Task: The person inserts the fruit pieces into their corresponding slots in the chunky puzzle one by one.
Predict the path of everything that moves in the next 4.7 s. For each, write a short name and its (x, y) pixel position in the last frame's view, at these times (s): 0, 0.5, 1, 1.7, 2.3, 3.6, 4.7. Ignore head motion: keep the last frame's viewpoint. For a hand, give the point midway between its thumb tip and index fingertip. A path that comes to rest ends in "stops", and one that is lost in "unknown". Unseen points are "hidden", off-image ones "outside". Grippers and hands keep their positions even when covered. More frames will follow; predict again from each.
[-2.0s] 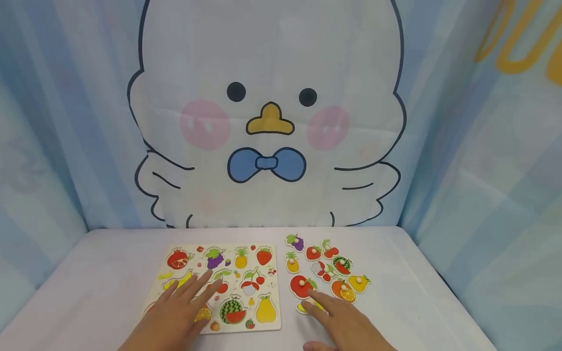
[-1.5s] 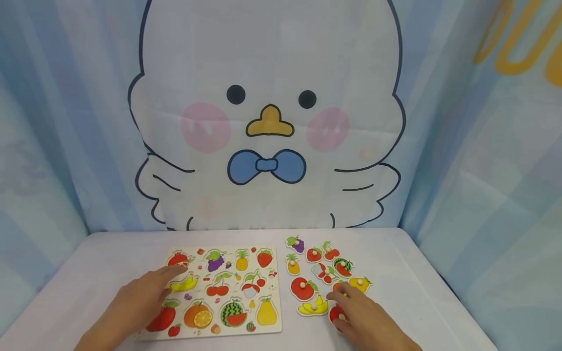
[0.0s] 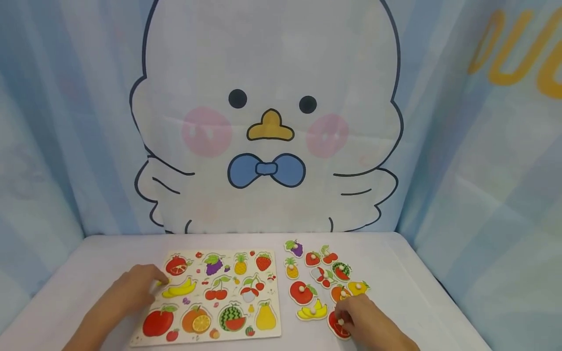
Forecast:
red pomegranate puzzle piece: (340, 324) (338, 323) (333, 316) (314, 302) (295, 294) (240, 273) (212, 270)
right hand: (339, 325) (337, 323) (334, 314) (313, 299) (296, 291) (243, 269) (217, 266)

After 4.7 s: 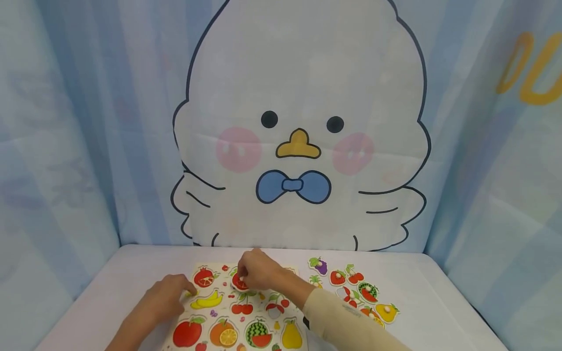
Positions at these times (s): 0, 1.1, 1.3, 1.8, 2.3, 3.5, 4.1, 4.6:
red pomegranate puzzle piece: (241, 281) (216, 277) (213, 277) (204, 278) stops
right hand: (243, 278) (218, 273) (216, 273) (208, 274) (205, 275) (207, 273) (227, 269) (247, 269)

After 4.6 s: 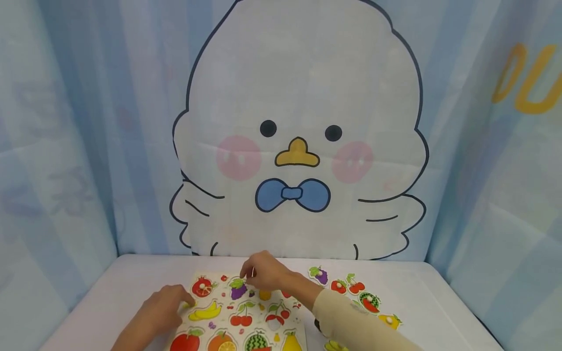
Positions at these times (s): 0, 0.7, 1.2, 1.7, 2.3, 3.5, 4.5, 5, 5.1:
right hand: (246, 278) (278, 270) (297, 262) (311, 261) (318, 263) (318, 274) (321, 273) stops

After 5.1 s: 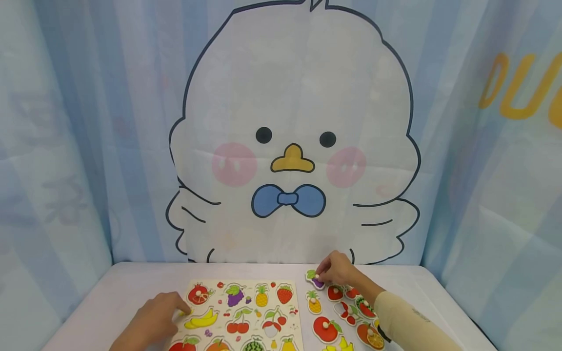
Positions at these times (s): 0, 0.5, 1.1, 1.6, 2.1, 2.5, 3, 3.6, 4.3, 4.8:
purple grape puzzle piece: (315, 281) (312, 279) (305, 279) (293, 283) (283, 285) (274, 285) (264, 287) (255, 288) (242, 291) (235, 294)
right hand: (318, 275) (315, 274) (307, 274) (297, 277) (285, 279) (277, 280) (268, 281) (258, 282) (246, 286) (240, 289)

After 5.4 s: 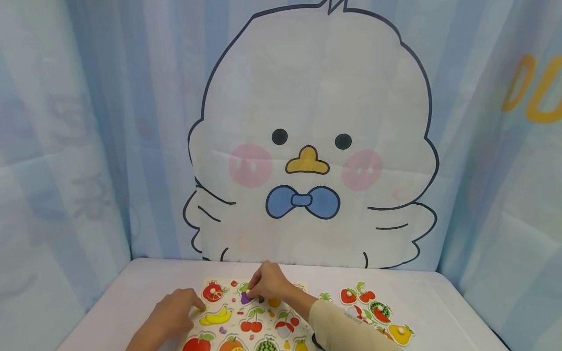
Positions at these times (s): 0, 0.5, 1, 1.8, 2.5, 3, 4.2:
right hand: (251, 291) (250, 291) (250, 292) (251, 290) (274, 288) (290, 289) (321, 301)

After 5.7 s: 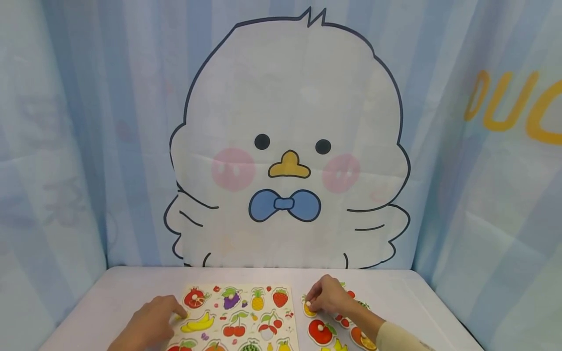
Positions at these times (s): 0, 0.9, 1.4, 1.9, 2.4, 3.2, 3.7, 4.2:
yellow pineapple puzzle piece: (310, 306) (309, 304) (303, 302) (295, 303) (285, 302) (269, 302) (262, 302) (258, 301)
right hand: (309, 301) (309, 298) (303, 295) (296, 296) (286, 296) (271, 295) (263, 296) (259, 295)

